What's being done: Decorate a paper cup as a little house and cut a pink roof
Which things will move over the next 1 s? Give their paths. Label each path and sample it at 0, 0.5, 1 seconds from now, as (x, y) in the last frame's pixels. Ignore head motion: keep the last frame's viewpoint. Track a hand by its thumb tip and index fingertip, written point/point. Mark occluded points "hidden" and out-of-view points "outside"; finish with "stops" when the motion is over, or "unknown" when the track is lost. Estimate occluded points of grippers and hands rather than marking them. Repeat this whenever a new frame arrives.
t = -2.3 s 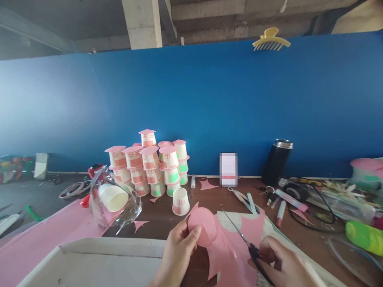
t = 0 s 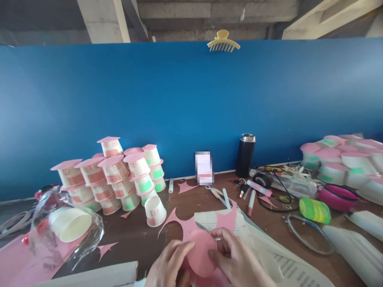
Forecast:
pink paper circle: (202, 253) (204, 259) (204, 262)
left hand: (180, 267)/(194, 245) (191, 269)/(195, 272) outside/(202, 283)
right hand: (211, 249)/(208, 239) (213, 251)/(210, 243) (211, 248)/(208, 248)

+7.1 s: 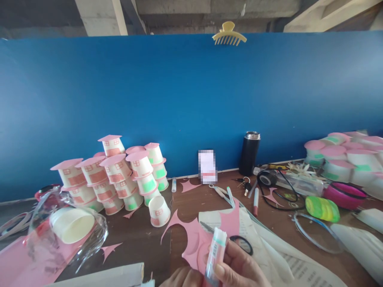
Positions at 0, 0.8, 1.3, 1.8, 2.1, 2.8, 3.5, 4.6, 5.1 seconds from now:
pink paper circle: hidden hidden hidden (213, 264) (218, 265) (223, 275) (219, 261) (211, 264) (210, 263)
pink glue stick: hidden (215, 260) (230, 249) (243, 240) (244, 239) (245, 243) (240, 248) (230, 249) (225, 251)

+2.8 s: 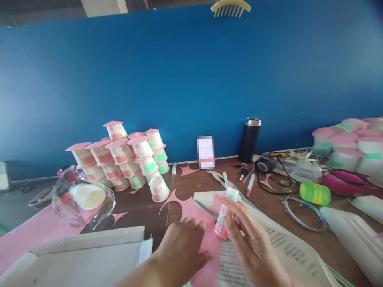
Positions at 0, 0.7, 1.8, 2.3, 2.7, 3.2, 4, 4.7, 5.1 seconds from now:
pink paper circle: (209, 239) (207, 229) (200, 231) stops
pink glue stick: (226, 214) (221, 217) (216, 220) (213, 222) (209, 224) (209, 224) (206, 223) (210, 223) (209, 222)
left hand: (211, 254)/(205, 232) (202, 225)/(198, 238) (193, 222)/(191, 233) stops
right hand: (226, 221)/(220, 199) (229, 226)/(218, 196) (208, 227)/(206, 225) (205, 228)/(203, 222) (204, 230)/(200, 221) (205, 230)/(201, 221) (203, 230)/(200, 225) (205, 230)/(203, 224) (206, 230)/(204, 226)

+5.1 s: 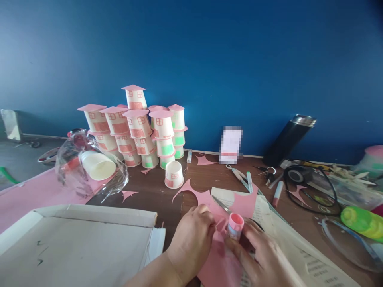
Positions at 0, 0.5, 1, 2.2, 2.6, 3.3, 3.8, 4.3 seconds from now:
pink glue stick: (235, 227) (237, 231) (244, 228) (233, 223) (239, 222) (237, 222) (240, 224) (232, 227)
right hand: (230, 236)/(225, 230) (231, 237)/(227, 231) (238, 232)/(235, 228) (223, 222)/(229, 227) (231, 219)/(236, 229) (229, 224)/(234, 226) (234, 223)/(236, 229) (226, 232)/(232, 236)

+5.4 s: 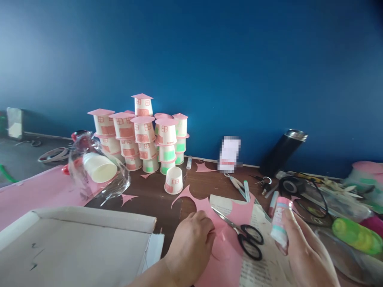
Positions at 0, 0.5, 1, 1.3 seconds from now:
pink paper circle: (221, 242) (217, 220) (217, 219) (226, 224)
pink glue stick: (281, 222) (273, 220) (266, 213) (282, 212)
left hand: (210, 231)/(212, 239) (213, 224)/(215, 230) (212, 223)/(212, 232) (217, 225)/(222, 230)
right hand: (283, 210)/(271, 205) (271, 208)/(276, 210) (275, 207)/(289, 210) (269, 221)/(264, 220)

